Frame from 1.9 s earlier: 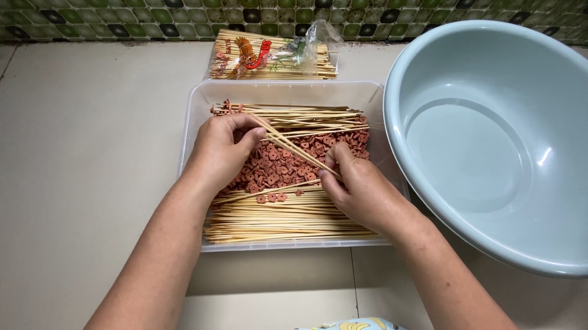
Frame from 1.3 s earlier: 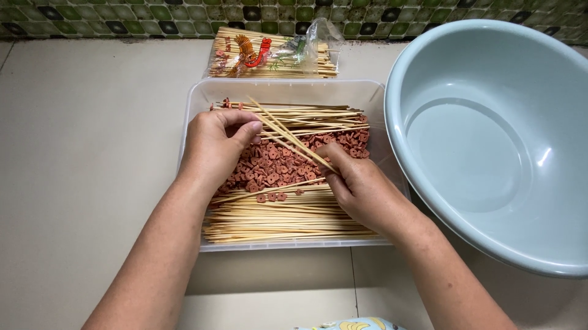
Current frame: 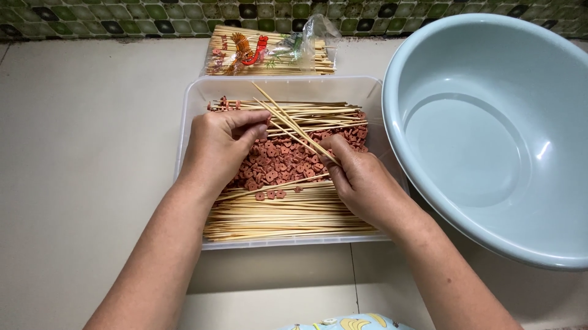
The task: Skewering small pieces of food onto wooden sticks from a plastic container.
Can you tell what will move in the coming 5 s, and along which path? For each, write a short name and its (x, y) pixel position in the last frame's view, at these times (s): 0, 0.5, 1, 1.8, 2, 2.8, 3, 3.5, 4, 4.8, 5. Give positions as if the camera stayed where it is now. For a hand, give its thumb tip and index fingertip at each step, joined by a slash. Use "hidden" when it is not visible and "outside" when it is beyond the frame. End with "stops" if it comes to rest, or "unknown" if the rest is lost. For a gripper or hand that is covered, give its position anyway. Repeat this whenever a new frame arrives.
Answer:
bunch of wooden skewers: (298, 129) (301, 127) (300, 120) (280, 143) (280, 144) (305, 129) (303, 129) (301, 131) (298, 135) (296, 130) (289, 135)
wooden skewer: (297, 140) (295, 143) (287, 137) (273, 93) (291, 100) hidden hidden hidden hidden hidden hidden
wooden skewer: hidden hidden hidden hidden hidden (300, 137) (297, 139) (297, 142) (295, 144) (293, 142) (288, 147)
left hand: (256, 130)/(265, 117) (275, 137)/(273, 120) (239, 125)/(240, 123) (242, 94)/(243, 93) (245, 98)/(245, 93) (255, 171)/(258, 168) (252, 173)/(257, 160) (252, 179)/(249, 158) (253, 175)/(256, 163) (248, 140)/(253, 133) (243, 135)/(250, 128)
right hand: (334, 164)/(317, 149) (332, 164)/(318, 156) (332, 154)/(313, 140) (327, 173)/(326, 180) (328, 175)/(322, 180) (338, 164)/(332, 153) (337, 166)/(330, 155) (335, 167)/(330, 156) (336, 168)/(328, 159) (331, 169)/(320, 161) (330, 171)/(308, 157)

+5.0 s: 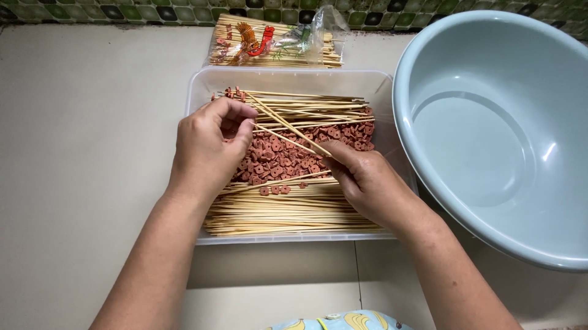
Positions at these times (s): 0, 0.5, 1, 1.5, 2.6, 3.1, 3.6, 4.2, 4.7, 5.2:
bunch of wooden skewers: (292, 129) (296, 129) (294, 129) (294, 131) (292, 134) (310, 120) (284, 138) (307, 117) (306, 122) (306, 124)
wooden skewer: (290, 141) (291, 139) (291, 140) (292, 142) (285, 153) (277, 112) (280, 99) hidden hidden hidden
left hand: (245, 127)/(252, 121) (247, 126)/(257, 115) (249, 127)/(255, 118) (252, 136)/(260, 126) (268, 154)/(267, 151) (247, 110)/(245, 113) (244, 96)/(248, 92) (227, 79)/(223, 80) (260, 165)/(264, 149) (250, 160)/(262, 147)
right hand: (333, 167)/(311, 153) (336, 166)/(313, 152) (336, 166)/(314, 155) (333, 169)/(318, 164) (334, 166)/(320, 168) (332, 151)/(323, 153) (324, 165)/(326, 180) (336, 150)/(337, 153) (337, 155)/(330, 153) (337, 155)/(330, 153)

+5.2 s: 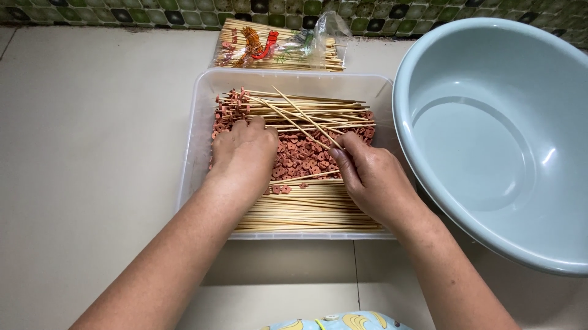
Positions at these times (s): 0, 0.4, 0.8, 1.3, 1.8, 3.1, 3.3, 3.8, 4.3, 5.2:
left hand: (253, 158)/(265, 146) (251, 153)/(266, 148) (250, 149)/(254, 148) (270, 145)/(269, 138) (267, 118)/(269, 113) (254, 104)/(259, 92) (253, 104)/(259, 91) (255, 104)/(262, 93) (258, 106)/(264, 98) (261, 109)/(268, 99)

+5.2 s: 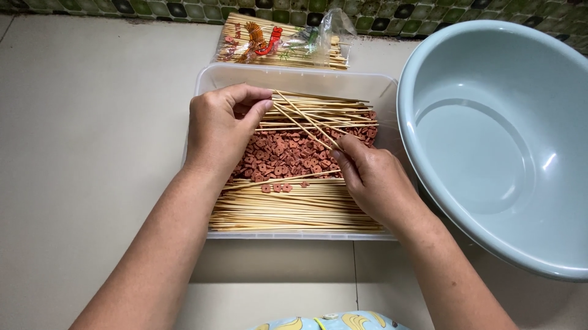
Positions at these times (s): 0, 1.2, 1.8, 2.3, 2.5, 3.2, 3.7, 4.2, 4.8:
bunch of wooden skewers: (310, 124) (308, 123) (308, 123) (305, 124) (319, 109) hidden hidden hidden hidden
wooden skewer: (300, 127) (299, 125) (298, 127) (298, 133) (301, 116) (297, 64) (302, 77) (297, 97) hidden
left hand: (261, 107)/(268, 97) (262, 106)/(268, 99) (270, 119)/(266, 103) (282, 128)/(282, 126) (270, 112)/(273, 113) (252, 104)/(265, 97) (246, 91)/(272, 92) (253, 95)/(261, 91) (276, 139)/(280, 136)
right hand: (341, 157)/(335, 161) (340, 157)/(334, 162) (339, 157)/(333, 160) (340, 156)/(331, 154) (346, 142)/(334, 127) (339, 153)/(324, 139) (341, 159)/(327, 142) (340, 159)/(326, 142) (344, 152)/(327, 148)

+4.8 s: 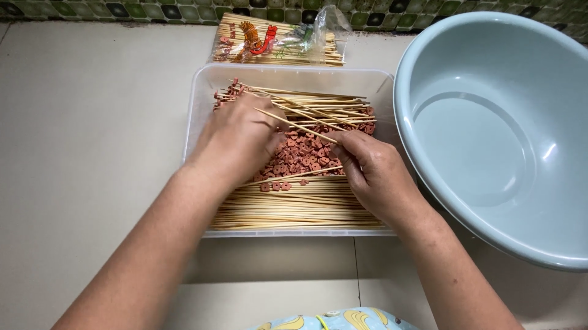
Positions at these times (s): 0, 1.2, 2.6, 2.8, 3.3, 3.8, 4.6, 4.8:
wooden skewer: (299, 126) (301, 127) (311, 125) stops
left hand: (272, 136)/(276, 132) (279, 166)/(278, 148) (269, 115)/(274, 108) (267, 108)/(272, 100) (264, 96)/(264, 81) (267, 98)/(267, 90) (272, 105)/(274, 97) (272, 104)/(274, 98)
right hand: (340, 148)/(324, 144) (342, 148)/(328, 144) (345, 159)/(325, 134) stops

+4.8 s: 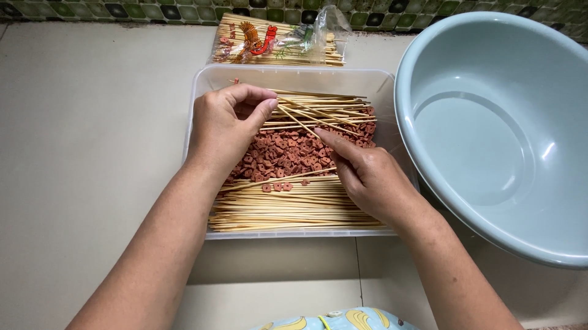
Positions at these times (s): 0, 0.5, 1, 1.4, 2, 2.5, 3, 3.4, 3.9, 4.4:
wooden skewer: (305, 126) (306, 128) (304, 129) (304, 124) (303, 119) (304, 118) (301, 119) (301, 123) (304, 121) (307, 88)
left hand: (270, 107)/(271, 100) (270, 108)/(273, 102) (272, 110)/(274, 102) (262, 100)/(264, 92) (260, 93)/(260, 88) (262, 94)/(263, 94) (264, 97)/(259, 90) (274, 116)/(271, 109) (270, 115)/(268, 116) (256, 79)/(254, 84)
right hand: (343, 162)/(320, 134) (342, 159)/(320, 135) (343, 161)/(319, 136) (344, 155)/(325, 126) (351, 149)/(341, 140) (353, 148)/(342, 140) (354, 147)/(337, 136) (352, 147)/(336, 138) (349, 151)/(334, 139) (350, 149)/(340, 131)

